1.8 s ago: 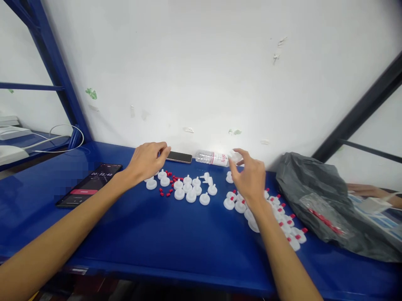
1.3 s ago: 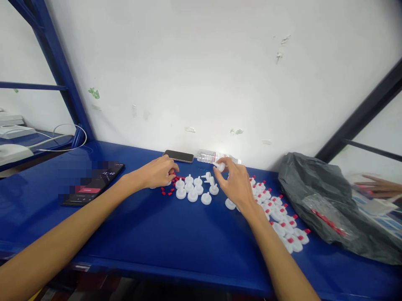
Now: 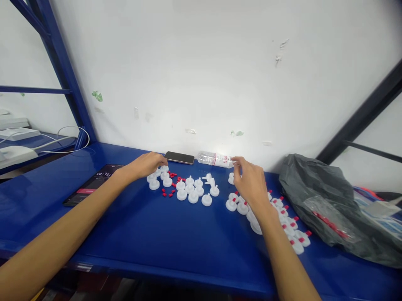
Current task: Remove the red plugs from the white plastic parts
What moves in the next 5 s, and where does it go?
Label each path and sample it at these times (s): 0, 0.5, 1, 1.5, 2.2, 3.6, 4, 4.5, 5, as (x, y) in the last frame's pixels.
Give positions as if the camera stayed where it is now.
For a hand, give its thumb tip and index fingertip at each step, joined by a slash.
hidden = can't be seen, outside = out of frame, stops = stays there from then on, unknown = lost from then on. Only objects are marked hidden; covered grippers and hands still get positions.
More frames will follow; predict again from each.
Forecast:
white plastic nozzle cap: hidden (235, 183) (213, 180) (197, 176) (206, 176) (201, 180) (181, 162) (149, 166) (150, 167)
left hand: (162, 164)/(167, 169) (162, 163)/(169, 166) (187, 169)/(192, 164) (203, 179)/(201, 175) (198, 173)/(197, 175) (197, 178)/(198, 178) (178, 158)/(173, 163) (145, 162)/(145, 164) (164, 154)/(158, 161)
right hand: (236, 166)/(230, 160) (229, 183)/(232, 185) (214, 174)/(214, 170) (205, 175)/(202, 162) (197, 181)/(199, 161) (195, 184)/(197, 168) (206, 174)/(203, 162) (232, 165)/(227, 161) (233, 177)/(228, 176)

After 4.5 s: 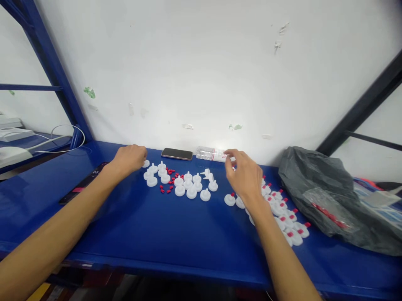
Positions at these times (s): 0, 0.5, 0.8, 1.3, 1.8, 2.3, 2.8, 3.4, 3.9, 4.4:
white plastic nozzle cap: hidden (230, 174) (221, 168) (192, 168) (200, 173) (211, 157) (218, 165) (212, 167) (200, 174) (169, 153)
small red plug: hidden hidden (226, 161) (190, 162) (192, 169) hidden hidden hidden hidden hidden
left hand: (142, 159)/(142, 161) (160, 150)/(155, 157) (177, 157)/(176, 158) (196, 171)/(194, 166) (197, 172)/(194, 173) (187, 157)/(175, 172) (175, 165)/(175, 169) (184, 163)/(186, 162) (195, 173)/(197, 174) (165, 151)/(169, 153)
right hand: (229, 160)/(224, 156) (232, 172)/(227, 170) (225, 164)/(220, 159) (201, 174)/(191, 162) (195, 175)/(193, 163) (215, 161)/(210, 156) (215, 162)/(213, 162) (208, 166)/(206, 161) (195, 175)/(193, 165) (210, 167)/(203, 159)

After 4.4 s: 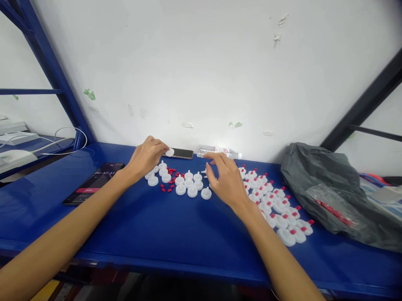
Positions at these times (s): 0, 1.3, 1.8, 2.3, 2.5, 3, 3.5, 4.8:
white plastic nozzle cap: (169, 152) (157, 163) hidden hidden hidden hidden hidden hidden
white plastic nozzle cap: hidden (231, 169) (206, 170) (196, 172) (195, 174) (204, 161) (210, 161) hidden
left hand: (165, 150)/(169, 153) (152, 156)/(164, 154) (179, 163)/(183, 157) (191, 168)/(190, 172) (193, 172)/(189, 175) (184, 153)/(177, 171) (177, 169)/(174, 172) (146, 166)/(143, 162)
right hand: (210, 165)/(202, 157) (233, 169)/(229, 165) (207, 172)/(202, 167) (195, 178)/(192, 163) (193, 179)/(191, 166) (207, 162)/(201, 154) (211, 164)/(206, 155) (231, 154)/(229, 141)

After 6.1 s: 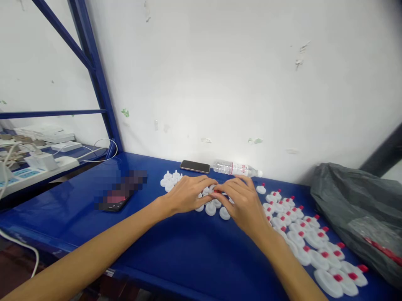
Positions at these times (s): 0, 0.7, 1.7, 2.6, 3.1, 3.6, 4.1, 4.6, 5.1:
white plastic nozzle cap: (212, 191) (217, 186) (239, 177) (198, 172) (196, 179) (196, 183) stops
white plastic nozzle cap: hidden hidden hidden hidden hidden hidden hidden (250, 202) (243, 183)
small red plug: (217, 191) (210, 183) (190, 185) hidden hidden hidden hidden hidden hidden
small red plug: hidden hidden hidden hidden hidden hidden hidden (253, 194) (240, 178)
left hand: (215, 196)/(216, 186) (215, 186)/(208, 187) (194, 187)/(193, 190) (194, 171)/(198, 171) (193, 175)/(197, 177) (195, 175)/(199, 177) (197, 176)/(201, 177) (198, 175)/(202, 176) (203, 177)/(208, 177)
right hand: (214, 191)/(214, 192) (215, 190)/(213, 177) (234, 179)/(234, 170) (228, 183)/(224, 168) (230, 183)/(224, 171) (259, 180)/(255, 178) (264, 192)/(269, 198) (248, 197)/(252, 199) (239, 182)/(238, 180)

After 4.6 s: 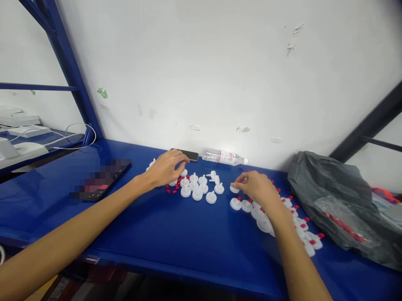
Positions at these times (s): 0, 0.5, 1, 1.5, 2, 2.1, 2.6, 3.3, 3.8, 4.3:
white plastic nozzle cap: (234, 188) (229, 170) (205, 177) (206, 173) (252, 155) (243, 157) (214, 169) (194, 163) (192, 172) (192, 172)
small red plug: (238, 181) (226, 165) hidden hidden hidden hidden hidden hidden hidden hidden
left hand: (185, 163)/(189, 164) (190, 164)/(196, 164) (201, 175)/(194, 183) (201, 171)/(193, 181) (183, 155)/(176, 164) (182, 162)/(177, 167) (195, 167)/(195, 165) (189, 164)/(194, 162) (188, 169)/(195, 168) (187, 168)/(195, 171)
right hand: (233, 184)/(237, 185) (225, 169)/(225, 167) (199, 184)/(200, 168) (202, 178)/(201, 166) (242, 156)/(247, 150) (237, 158)/(241, 151) (210, 174)/(211, 159) (213, 171)/(206, 161) (223, 167)/(214, 159) (247, 183)/(249, 182)

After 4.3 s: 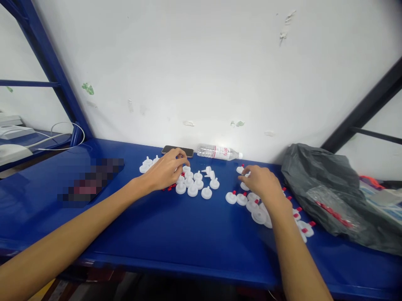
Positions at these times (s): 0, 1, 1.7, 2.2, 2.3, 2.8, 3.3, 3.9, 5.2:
white plastic nozzle cap: (246, 176) (189, 180) (196, 172) (197, 170) (208, 161) (213, 162) (209, 164) hidden hidden
small red plug: hidden (199, 175) (190, 164) hidden hidden hidden hidden hidden hidden
left hand: (181, 165)/(189, 168) (200, 181)/(197, 180) (204, 171)/(193, 169) (194, 163)/(183, 175) (188, 154)/(174, 169) (175, 165)/(170, 170) (179, 159)/(173, 168) (178, 159)/(171, 168) (202, 185)/(196, 192)
right hand: (242, 177)/(243, 176) (197, 179)/(195, 168) (192, 180)/(195, 167) (197, 173)/(194, 163) (210, 164)/(207, 154) (210, 165)/(208, 158) (208, 164)/(207, 163) (205, 157)/(206, 158) (202, 193)/(202, 183)

